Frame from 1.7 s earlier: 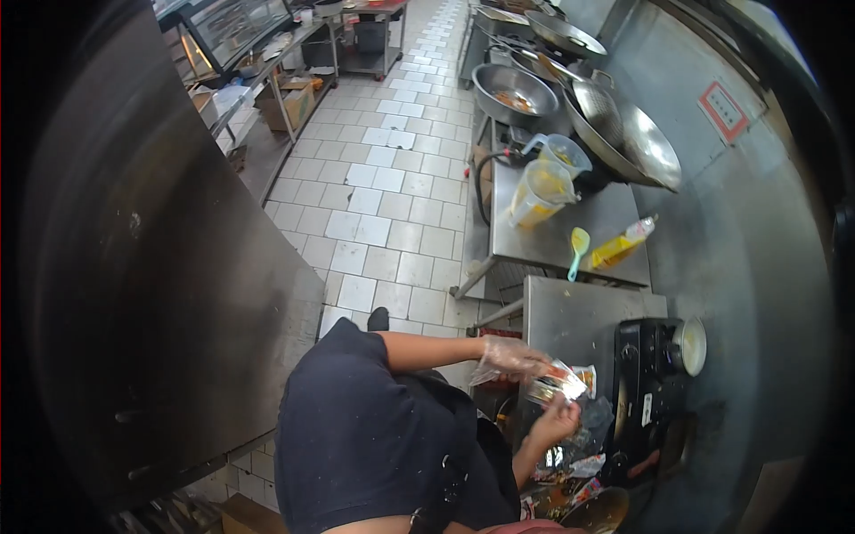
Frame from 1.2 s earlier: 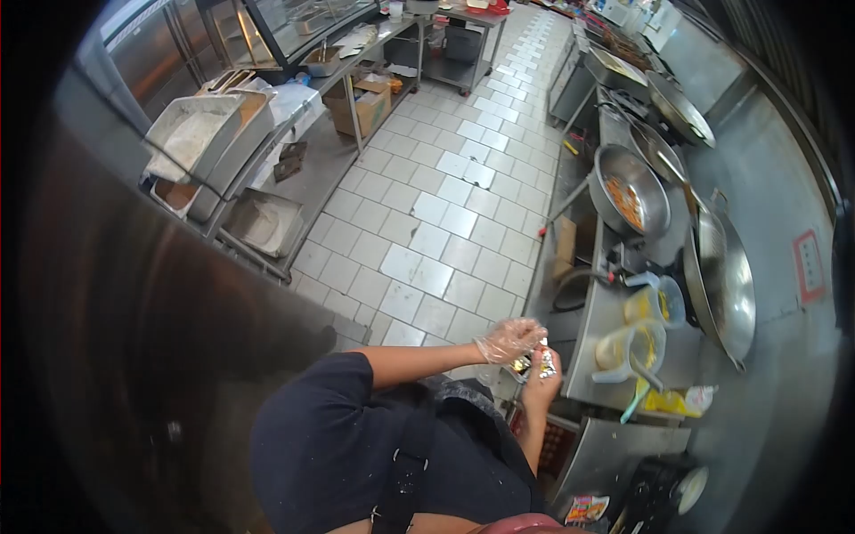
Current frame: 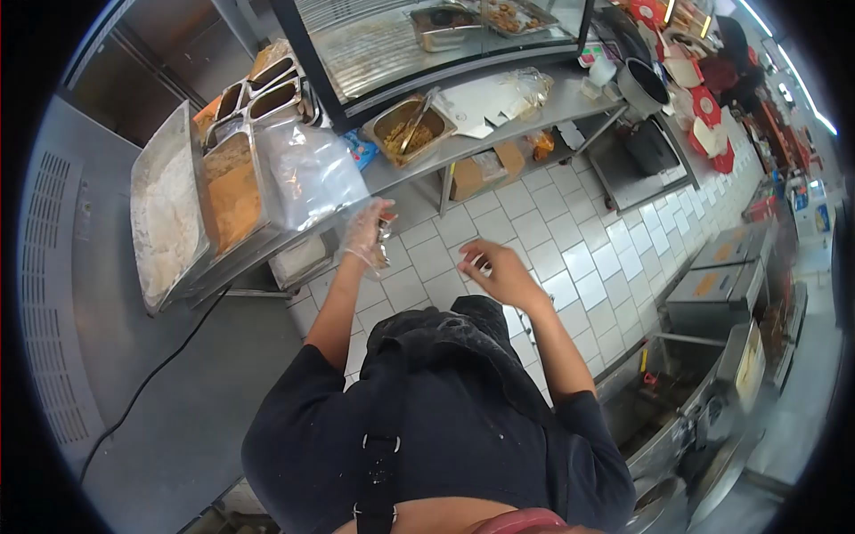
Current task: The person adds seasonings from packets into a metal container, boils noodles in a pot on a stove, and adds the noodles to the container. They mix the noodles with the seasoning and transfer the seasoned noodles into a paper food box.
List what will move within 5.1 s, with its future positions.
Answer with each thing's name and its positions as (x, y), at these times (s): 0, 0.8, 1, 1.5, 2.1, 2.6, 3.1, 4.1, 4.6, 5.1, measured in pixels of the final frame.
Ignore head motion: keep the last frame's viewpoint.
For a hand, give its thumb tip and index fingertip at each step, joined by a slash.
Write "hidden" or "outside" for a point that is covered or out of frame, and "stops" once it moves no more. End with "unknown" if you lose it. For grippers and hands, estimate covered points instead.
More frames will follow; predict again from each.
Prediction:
square metal container of noodles: (409, 129) (414, 122) (417, 132) (438, 112) (592, 102) (635, 94) (630, 71) (632, 53) (632, 61) (641, 53)
metal tongs: (417, 120) (433, 107) (455, 104) (507, 99) (617, 116) (643, 88) (651, 62) (652, 49) (659, 56) (669, 56)
silver foil seasoning sachet: (383, 242) (400, 185) (429, 173) (501, 149) (574, 130) (613, 101) (619, 80) (627, 68) (620, 72) (630, 65)
left hand: (379, 200)/(389, 205) (402, 139)/(395, 159) (405, 157)/(398, 168) (425, 137)/(421, 138) (580, 100)/(568, 109) (619, 83)/(611, 88) (619, 65)/(615, 70) (627, 51)/(624, 57) (622, 54)/(618, 58) (632, 46)/(627, 49)
right hand: (464, 267)/(467, 255) (449, 114)/(454, 105) (440, 114)/(442, 114) (513, 106)/(513, 104) (629, 118)/(634, 127) (651, 91)/(656, 100) (658, 69)/(660, 72) (657, 58)/(660, 58) (666, 63)/(667, 65) (670, 59)/(671, 65)

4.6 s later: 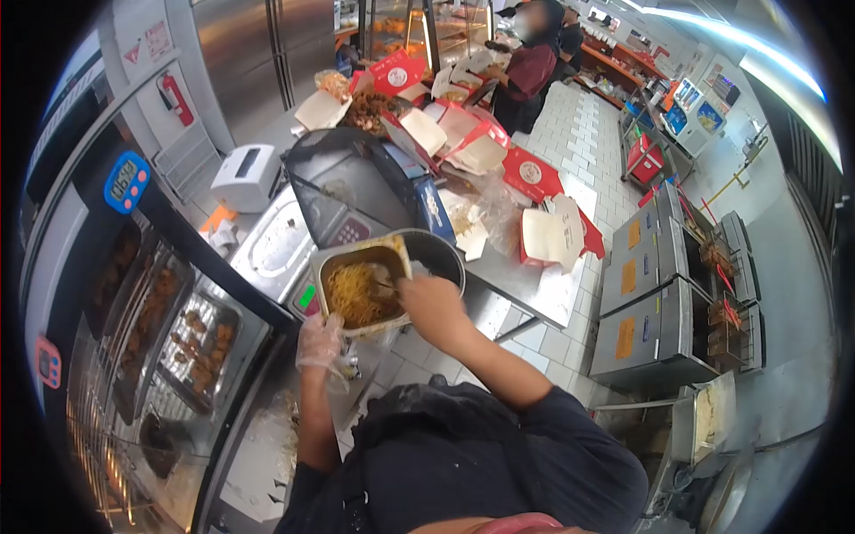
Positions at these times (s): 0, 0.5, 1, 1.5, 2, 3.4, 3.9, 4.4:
square metal container of noodles: (365, 286) (361, 280) (355, 277) (350, 275) (355, 269) (368, 287) (368, 283) (402, 280)
metal tongs: (386, 287) (406, 274) (404, 301) (374, 278) (389, 275) (410, 306) (418, 289) (441, 296)
silver foil seasoning sachet: (346, 363) (346, 360) (345, 359) (346, 355) (350, 345) (361, 369) (366, 366) (388, 361)
left hand: (334, 316)/(335, 322) (332, 310)/(331, 317) (326, 307)/(327, 312) (324, 305)/(325, 312) (326, 302)/(328, 306) (338, 321)/(339, 322) (340, 316)/(340, 313) (371, 311)/(368, 319)
right hand: (406, 292)/(412, 288) (409, 279)/(418, 280) (428, 312)/(437, 297) (390, 284)/(395, 278) (393, 291)/(386, 254) (419, 321)/(437, 310) (434, 304)/(453, 293) (447, 306)/(461, 297)

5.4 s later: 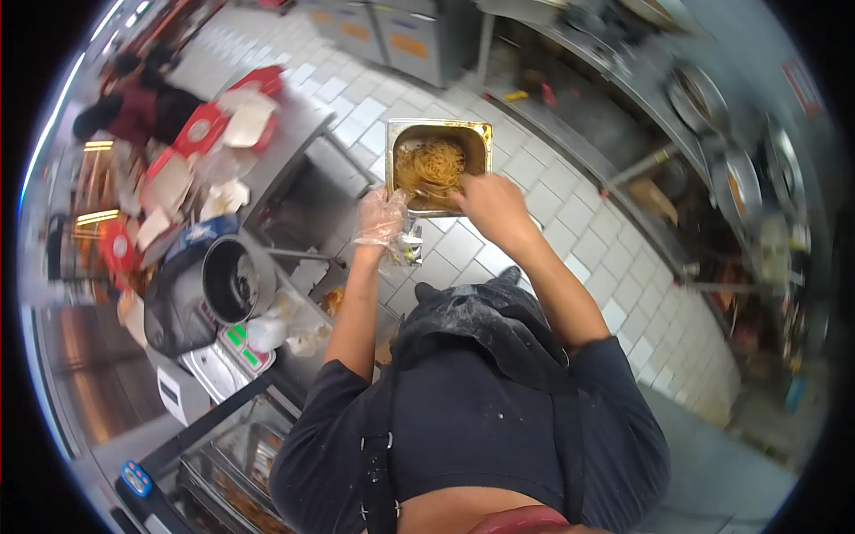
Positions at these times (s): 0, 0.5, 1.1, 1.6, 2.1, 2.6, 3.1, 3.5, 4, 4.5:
square metal container of noodles: (438, 166) (663, 268) (744, 324) (770, 331) (782, 287) (781, 279) stops
metal tongs: (448, 191) (706, 321) (764, 344) (788, 350) (793, 316) (802, 298) stops
silver foil seasoning sachet: (407, 244) (583, 271) (691, 307) (732, 319) (746, 302) (756, 320) (768, 312) stops
left hand: (397, 191)/(397, 194) (659, 270)/(653, 273) (750, 310)/(745, 310) (776, 323)/(773, 323) (786, 292)/(784, 292) (793, 297)/(791, 297) (803, 307)/(801, 304) stops
right hand: (454, 199)/(471, 196) (704, 329)/(703, 333) (758, 356)/(756, 362) (784, 359)/(782, 362) (792, 321)/(789, 323) (791, 307)/(790, 301) (798, 311)/(797, 309) (801, 315)/(800, 314) (791, 324)/(791, 319) (797, 332)/(798, 329)

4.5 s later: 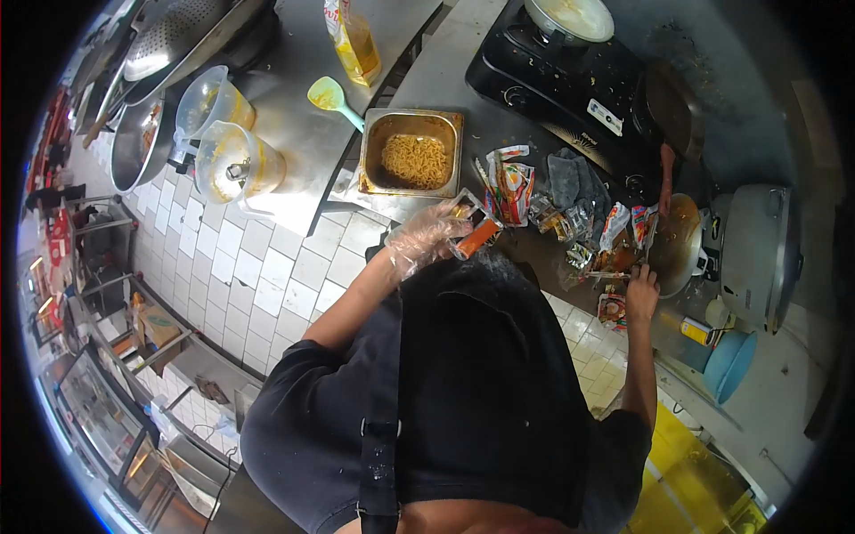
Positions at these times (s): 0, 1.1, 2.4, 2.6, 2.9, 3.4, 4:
clear oil and sauce sachet strip: (472, 224) (465, 130) (462, 142) (457, 141) (457, 146) (435, 144) (413, 150)
black-handled scissors: (617, 275) (514, 213) (501, 204) (498, 204) (496, 204) (473, 193) (449, 188)
left hand: (470, 231)/(473, 219) (471, 141)/(471, 127) (474, 159)/(459, 114) (470, 157)/(453, 111) (468, 163)/(456, 115) (443, 158)/(433, 113) (420, 162)/(409, 114)
right hand: (637, 278)/(639, 270) (512, 234)/(509, 228) (490, 215)/(498, 221) (484, 217)/(496, 219) (479, 212)/(491, 217) (459, 196)/(475, 206) (435, 181)/(445, 192)

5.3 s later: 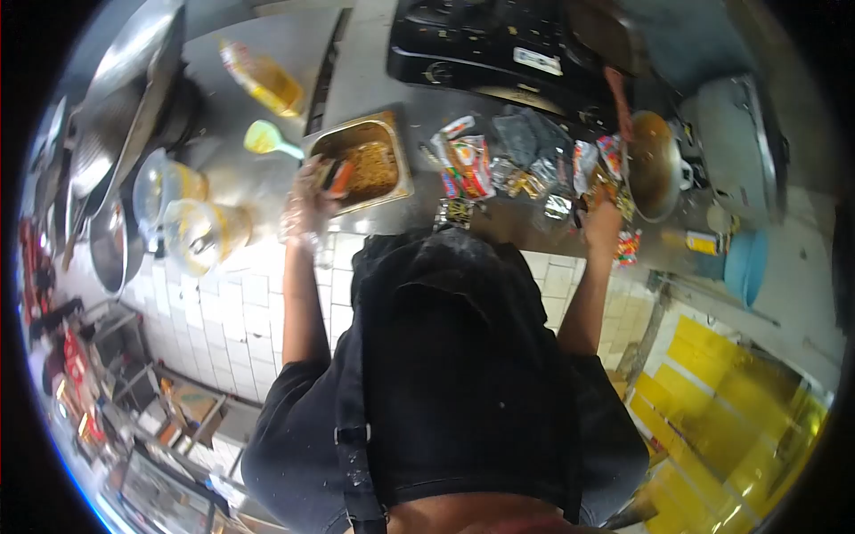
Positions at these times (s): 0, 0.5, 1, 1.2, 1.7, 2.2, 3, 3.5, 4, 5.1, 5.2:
clear oil and sauce sachet strip: (333, 176) (339, 187) (334, 193) (341, 187) (355, 166) (353, 173) (347, 168) (346, 174) (338, 176) (532, 166) (539, 170)
left hand: (305, 172)/(318, 160) (337, 199)/(341, 190) (323, 200)/(326, 191) (319, 197)/(322, 189) (329, 177)/(337, 174) (325, 187)/(338, 185) (354, 181)/(368, 175) (366, 180)/(376, 177) (359, 176)/(371, 169) (417, 214)/(424, 215) (438, 220)/(435, 205)
right hand: (574, 207)/(587, 194) (389, 157)/(399, 164) (367, 153)/(367, 152) (371, 155)/(374, 153) (542, 177)/(555, 152) (582, 389)/(600, 416) (377, 185)/(373, 179) (375, 182)/(374, 169) (366, 180)/(372, 162) (532, 169)/(531, 172) (532, 178)/(539, 180)

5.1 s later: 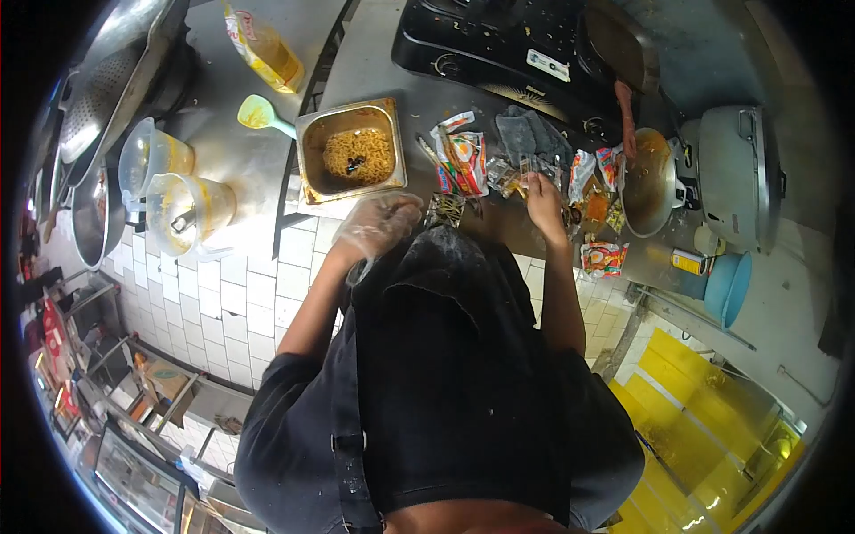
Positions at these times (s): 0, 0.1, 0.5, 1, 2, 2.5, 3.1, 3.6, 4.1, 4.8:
silver foil seasoning sachet: (445, 210) (445, 210) (454, 213) (438, 218) (429, 204) (423, 191) (375, 146) (358, 136) (368, 130) (383, 142)
clear oil and sauce sachet strip: (532, 171) (538, 175) (513, 164) stops
black-handled scissors: (573, 219) (573, 219) (573, 219) (573, 219) hidden hidden (567, 224) (595, 257) (483, 230) (421, 207)
left hand: (410, 208)/(417, 210) (430, 216)/(428, 200) (443, 218)/(439, 200) (434, 220)/(429, 201) (387, 199)/(390, 192) (382, 208)/(402, 174) (378, 164)/(377, 152) (376, 156)/(361, 134) (385, 150)/(370, 131) (391, 170)/(371, 140)
right hand: (530, 173)/(528, 176) (529, 182)/(535, 185) (473, 205)/(482, 186) (439, 227)/(447, 208) (447, 217)/(458, 215) (449, 195)/(450, 210) (562, 225)/(571, 218) (597, 253)/(621, 252) (478, 233)/(485, 224) (416, 216)/(435, 224)

